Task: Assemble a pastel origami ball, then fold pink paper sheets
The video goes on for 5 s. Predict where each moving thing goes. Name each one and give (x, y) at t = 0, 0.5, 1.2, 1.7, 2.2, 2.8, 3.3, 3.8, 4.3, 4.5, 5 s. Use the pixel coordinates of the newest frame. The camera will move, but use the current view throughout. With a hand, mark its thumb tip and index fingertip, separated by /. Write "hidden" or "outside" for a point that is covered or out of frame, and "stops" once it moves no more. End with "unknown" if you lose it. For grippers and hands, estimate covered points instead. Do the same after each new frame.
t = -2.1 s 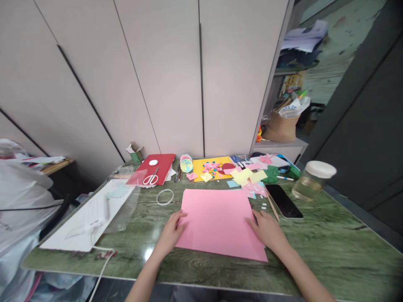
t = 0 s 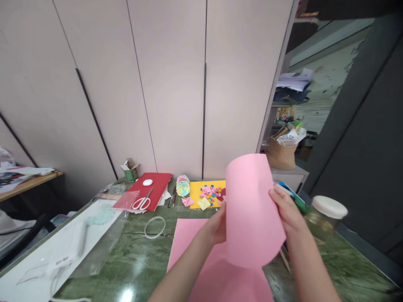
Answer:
pink paper sheet: (251, 211) (245, 224) (233, 199) (233, 213) (233, 230) (241, 233) (241, 236) (240, 242) (239, 237) (239, 239) (242, 243)
left hand: (227, 199)/(246, 210) (234, 199)/(236, 196) (218, 192)/(215, 190) (218, 199)/(203, 176) (219, 208)/(225, 192) (225, 213)/(225, 194) (225, 216)/(227, 197) (222, 214)/(223, 193) (221, 213)/(223, 193) (222, 215)/(226, 196) (220, 216)/(226, 197)

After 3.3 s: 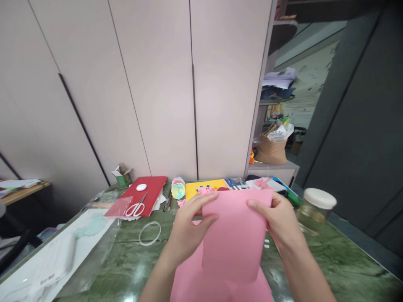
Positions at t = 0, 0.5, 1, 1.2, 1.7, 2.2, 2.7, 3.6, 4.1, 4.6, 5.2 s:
pink paper sheet: (234, 234) (233, 240) (232, 234) (232, 235) (234, 240) (229, 236) (228, 236) (231, 222) stops
left hand: (216, 214)/(217, 195) (213, 213)/(213, 192) (212, 212)/(213, 191) (212, 214)/(215, 194) (211, 215)/(214, 195) (210, 211)/(209, 186) (209, 211)/(211, 188) (205, 213)/(209, 197) (194, 204)/(189, 197) stops
right hand: (247, 202)/(249, 197) (250, 201)/(248, 195) (256, 198)/(255, 195) (258, 198)/(262, 200) (261, 199)/(265, 199) (255, 193)/(254, 190) (256, 192)/(255, 187) (261, 193)/(260, 196) (274, 189)/(274, 190) stops

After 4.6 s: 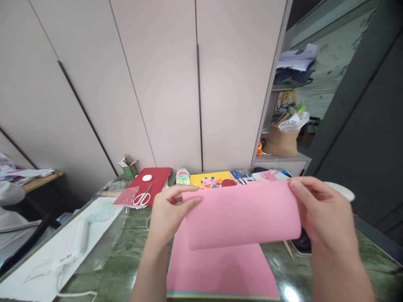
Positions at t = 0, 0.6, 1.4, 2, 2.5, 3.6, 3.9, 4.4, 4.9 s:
pink paper sheet: (242, 215) (241, 213) (235, 215) (232, 218) (231, 219) stops
left hand: (199, 197)/(196, 191) (198, 198)/(195, 191) (194, 195)/(190, 188) (189, 196)/(184, 190) (187, 196)/(183, 189) (192, 200)/(190, 192) stops
right hand: (288, 182)/(289, 183) (288, 183)/(290, 184) (283, 186)/(284, 184) (289, 190)/(287, 183) (289, 192)/(286, 185) (278, 193)/(274, 188) stops

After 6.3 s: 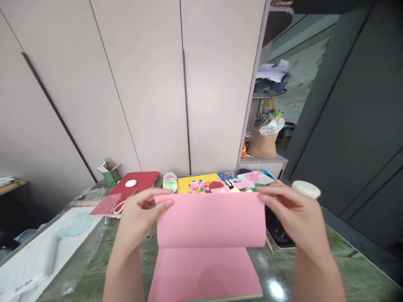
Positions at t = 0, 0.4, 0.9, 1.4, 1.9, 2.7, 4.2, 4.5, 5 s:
pink paper sheet: (212, 220) (213, 224) (206, 235) (201, 246) (202, 246) (202, 255) stops
left hand: (173, 200)/(169, 193) (172, 204)/(169, 196) (178, 213)/(177, 207) (176, 231)/(179, 225) (181, 238)/(186, 238) (190, 283)/(187, 238) (170, 299)/(188, 242) (171, 298)/(189, 242) unknown
right hand: (261, 196)/(257, 193) (257, 196)/(256, 193) (228, 206)/(227, 201) (218, 223)/(213, 223) (216, 221)/(214, 224) outside/(191, 281) outside/(244, 274) outside/(188, 293) outside/(213, 286)

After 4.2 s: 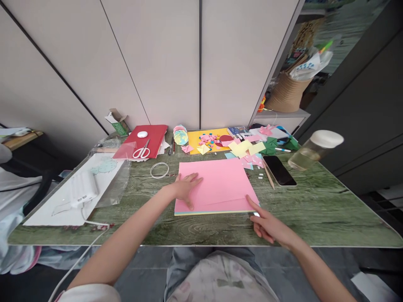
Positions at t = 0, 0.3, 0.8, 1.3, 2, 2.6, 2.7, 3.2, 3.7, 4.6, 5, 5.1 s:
pink paper sheet: (217, 186) (218, 187) (217, 186) (217, 191) (218, 193) (222, 193) (222, 193) (222, 186) (235, 149) (231, 151) (233, 157) (234, 157)
right hand: (252, 216)/(250, 198) (214, 234)/(207, 205) (233, 227)/(225, 204) (247, 220)/(243, 201) (235, 227)/(226, 203) (250, 221)/(247, 202) (250, 220)/(247, 202) (239, 193)/(231, 186) (237, 144)/(234, 146) (246, 142)/(242, 142) (241, 147)/(238, 154) (241, 147)/(237, 154)

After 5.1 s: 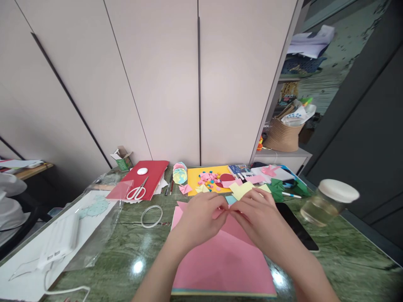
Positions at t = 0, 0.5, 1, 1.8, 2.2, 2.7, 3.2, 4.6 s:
pink paper sheet: (229, 223) (234, 225) (250, 213) (237, 224) (276, 208) (238, 226) (225, 231) (230, 224)
left hand: (225, 211)/(228, 215) (207, 209)/(209, 217) (187, 191)/(189, 194) (221, 214)/(225, 220) (185, 193)/(187, 196) (216, 209)/(212, 217) (218, 217)/(210, 228) (224, 214)/(226, 212)
right hand: (235, 210)/(232, 217) (255, 210)/(252, 214) (270, 204)/(268, 206) (246, 213)/(245, 220) (300, 206)/(292, 205) (256, 207)/(253, 210) (241, 216)/(239, 224) (242, 212)/(245, 221)

